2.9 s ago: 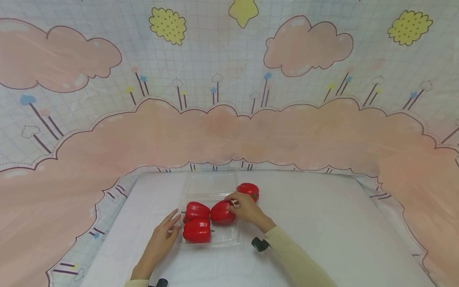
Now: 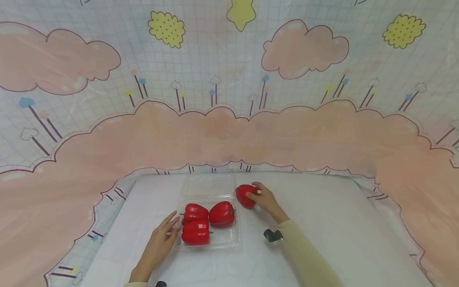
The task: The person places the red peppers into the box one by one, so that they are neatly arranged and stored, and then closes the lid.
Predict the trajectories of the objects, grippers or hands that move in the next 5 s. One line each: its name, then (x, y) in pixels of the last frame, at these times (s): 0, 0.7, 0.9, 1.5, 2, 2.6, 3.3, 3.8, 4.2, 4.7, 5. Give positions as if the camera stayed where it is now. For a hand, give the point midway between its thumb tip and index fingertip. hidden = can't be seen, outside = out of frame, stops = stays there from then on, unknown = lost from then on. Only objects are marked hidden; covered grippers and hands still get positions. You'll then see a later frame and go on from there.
red bell pepper: (247, 196) (247, 195) (249, 195) (251, 192) (251, 191) (247, 194) (239, 206) (232, 217) (227, 222) (224, 225) (224, 226)
right hand: (244, 189) (243, 192) (245, 191) (249, 189) (250, 189) (246, 192) (239, 204) (230, 213) (226, 220) (223, 224) (223, 225)

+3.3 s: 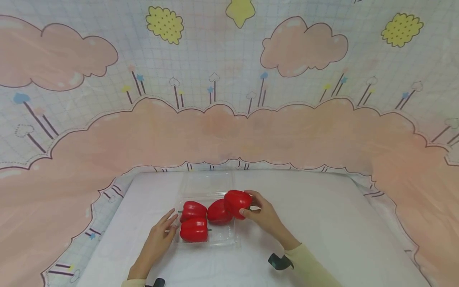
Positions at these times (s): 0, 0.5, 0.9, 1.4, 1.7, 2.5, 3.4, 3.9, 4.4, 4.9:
red bell pepper: (237, 204) (230, 215) (226, 220) (223, 223) (222, 224) (221, 226) (220, 227) (218, 230) stops
right hand: (237, 201) (229, 211) (224, 217) (221, 222) (221, 223) (220, 222) (219, 224) (219, 229) (216, 226) (214, 229)

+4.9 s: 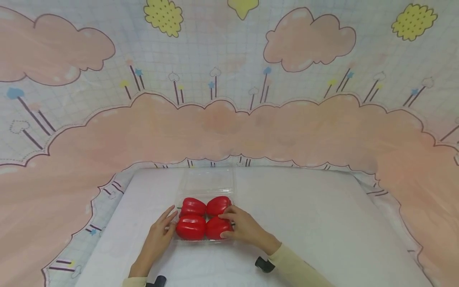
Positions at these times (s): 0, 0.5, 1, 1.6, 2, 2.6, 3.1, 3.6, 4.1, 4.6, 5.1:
right hand: (215, 226) (218, 215) (222, 202) (227, 191) (231, 185) (232, 181) (230, 182) (230, 179) stops

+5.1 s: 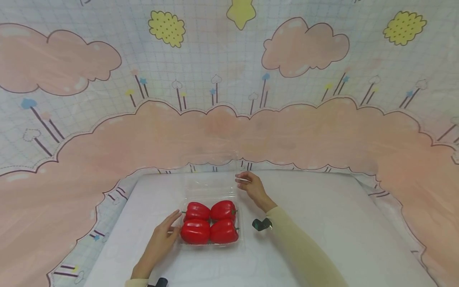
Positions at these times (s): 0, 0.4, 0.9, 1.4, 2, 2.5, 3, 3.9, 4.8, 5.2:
red bell pepper: (223, 210) (223, 210) (223, 210) (223, 210) (223, 210) (223, 210) (223, 210) (223, 204) (223, 198) (223, 198)
red bell pepper: (224, 232) (224, 232) (224, 232) (224, 232) (224, 232) (224, 232) (224, 232) (225, 223) (225, 216) (225, 216)
left hand: (177, 218) (169, 191) (167, 159) (173, 159) (170, 165) (168, 174) (166, 184) (169, 197) (175, 211) (176, 215)
right hand: (233, 182) (234, 183) (234, 184) (233, 183) (234, 175) (234, 176) (233, 184) (233, 195) (233, 206) (234, 209)

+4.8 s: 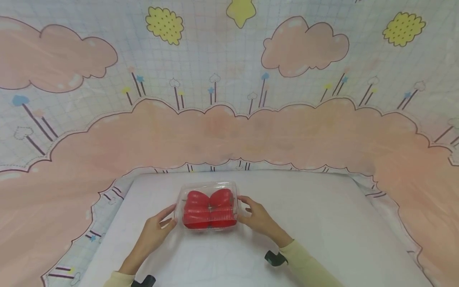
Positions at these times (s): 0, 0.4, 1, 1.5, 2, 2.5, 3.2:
left hand: (172, 211) (173, 216) (171, 220) stops
right hand: (231, 206) (232, 210) (233, 214) stops

